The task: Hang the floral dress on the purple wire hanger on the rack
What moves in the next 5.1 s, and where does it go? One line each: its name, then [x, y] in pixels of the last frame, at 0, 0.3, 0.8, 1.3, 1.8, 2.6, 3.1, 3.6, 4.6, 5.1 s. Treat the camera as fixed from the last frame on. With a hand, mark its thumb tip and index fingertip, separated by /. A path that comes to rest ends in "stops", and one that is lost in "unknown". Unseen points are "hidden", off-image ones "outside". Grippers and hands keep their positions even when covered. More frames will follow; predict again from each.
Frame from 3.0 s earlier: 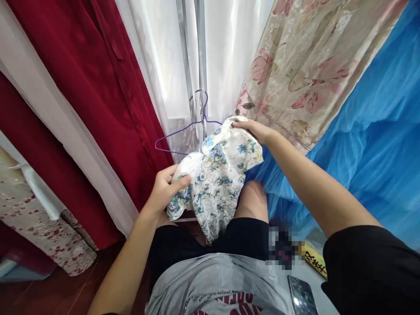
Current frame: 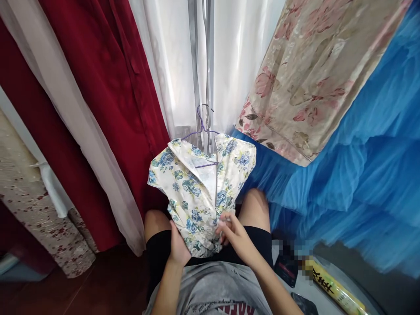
white and blue floral dress: [200, 192] [200, 191] [203, 186] [202, 185] [203, 184] [208, 183] [223, 221] [223, 237] [215, 191] [212, 185]
left hand: [188, 220]/[200, 213] [202, 233]/[200, 223] [201, 227]/[200, 221] [205, 227]/[208, 230] [196, 202]/[198, 196] [146, 149]/[146, 154] [224, 188]/[224, 191] [231, 210]/[229, 193] [197, 183]/[204, 186] [164, 185]/[162, 191]
right hand: [218, 223]/[217, 224] [212, 206]/[217, 220] [219, 218]/[219, 228] [214, 172]/[212, 178] [205, 153]/[204, 159] [216, 184]/[220, 193] [223, 219]/[227, 218] [239, 213]/[237, 211] unknown

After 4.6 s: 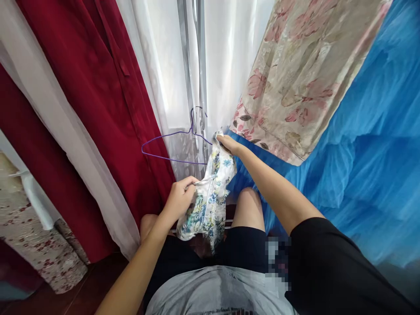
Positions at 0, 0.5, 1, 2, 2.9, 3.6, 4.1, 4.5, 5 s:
white and blue floral dress: [210, 194] [207, 187] [202, 184] hidden [198, 181] [203, 194] [202, 191] [211, 184] [206, 183]
purple wire hanger: [189, 147] [189, 147] [193, 150] hidden [215, 135] [205, 150] [206, 146] stops
left hand: [192, 187]/[199, 189] [158, 189]/[156, 196] unknown

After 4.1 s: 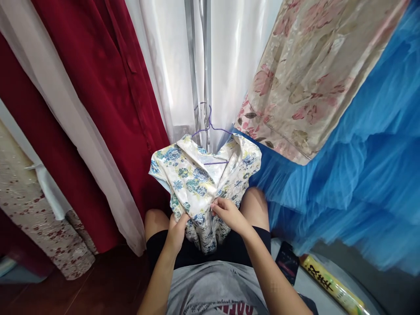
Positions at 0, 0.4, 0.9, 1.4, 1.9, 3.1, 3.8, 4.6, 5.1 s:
white and blue floral dress: [205, 188] [214, 182] [210, 181] [212, 189] [212, 179] [225, 221] [222, 209] [208, 192] [214, 186]
left hand: [191, 211]/[189, 202] [208, 223]/[203, 213] [217, 222]/[221, 221] [214, 175]/[216, 169] [189, 131]/[191, 136] [239, 188]/[240, 186] [189, 203]/[182, 205] [183, 144]/[184, 138] [173, 141]/[171, 150]
right hand: [211, 206]/[213, 212] [216, 216]/[219, 224] [223, 172]/[222, 176] [219, 149]/[219, 150] [216, 164]/[218, 168] [236, 186]/[222, 197] [241, 175]/[242, 170] [238, 167]/[240, 149] [253, 145]/[249, 148]

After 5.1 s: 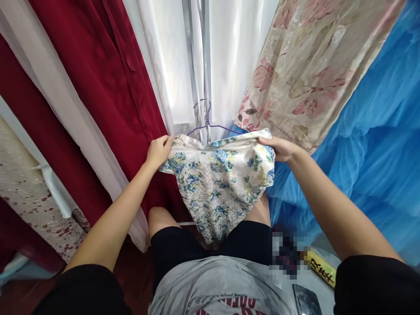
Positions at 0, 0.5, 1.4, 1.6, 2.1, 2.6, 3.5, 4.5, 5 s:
white and blue floral dress: [215, 182] [207, 187] hidden hidden hidden [200, 185] [205, 179] stops
left hand: [174, 139]/[172, 148] [162, 155]/[166, 157] unknown

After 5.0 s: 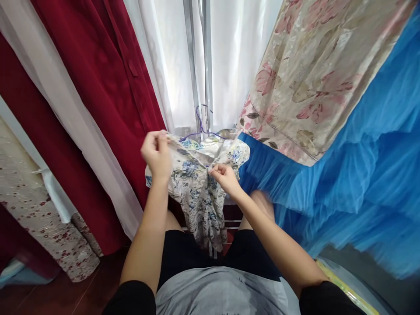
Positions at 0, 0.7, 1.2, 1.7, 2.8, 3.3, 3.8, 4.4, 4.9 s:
white and blue floral dress: [202, 184] [219, 194] [239, 241] [230, 186] [209, 184] [203, 179] [160, 195] [206, 184] [187, 175]
purple wire hanger: [202, 144] [202, 144] [202, 144] [202, 144] [200, 146] [192, 138] [147, 162] [233, 141] [197, 121]
left hand: [160, 132]/[164, 138] [199, 177]/[202, 180] [231, 229]/[233, 232] [204, 199]/[202, 200] [173, 139]/[174, 132] [175, 136]/[173, 144] [145, 135]/[149, 152] [237, 153]/[236, 151] [171, 194]/[175, 191]
right hand: [208, 169]/[214, 174] [210, 216]/[208, 204] [241, 231]/[242, 227] [242, 140]/[243, 140] [224, 141]/[220, 143] [259, 147]/[252, 156] [193, 196]/[183, 179] [260, 166]/[259, 142] [237, 145]/[236, 122]

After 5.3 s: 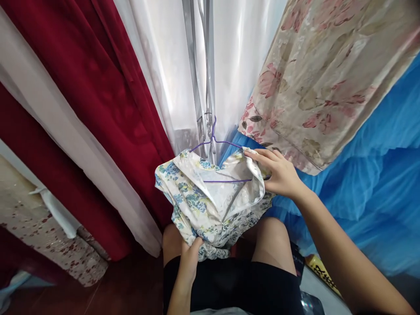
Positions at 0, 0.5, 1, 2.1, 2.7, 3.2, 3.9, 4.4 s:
white and blue floral dress: [210, 203] [213, 199] [210, 198] [213, 189] [218, 181] [216, 182] [231, 188] [243, 211]
purple wire hanger: [213, 162] [216, 153] stops
left hand: [203, 235]/[193, 217] [215, 235]/[214, 225] [212, 237]/[210, 225] [226, 227]/[225, 235] [210, 184]/[212, 173] [172, 147]/[174, 148] [196, 191]/[197, 193] [249, 209]/[255, 214]
right hand: [256, 177]/[246, 153] [223, 208]/[233, 215] [223, 222]/[224, 229] [225, 194]/[230, 206] [222, 163]/[225, 170] [217, 178]/[223, 185] [248, 198]/[251, 208] [236, 223]/[229, 214]

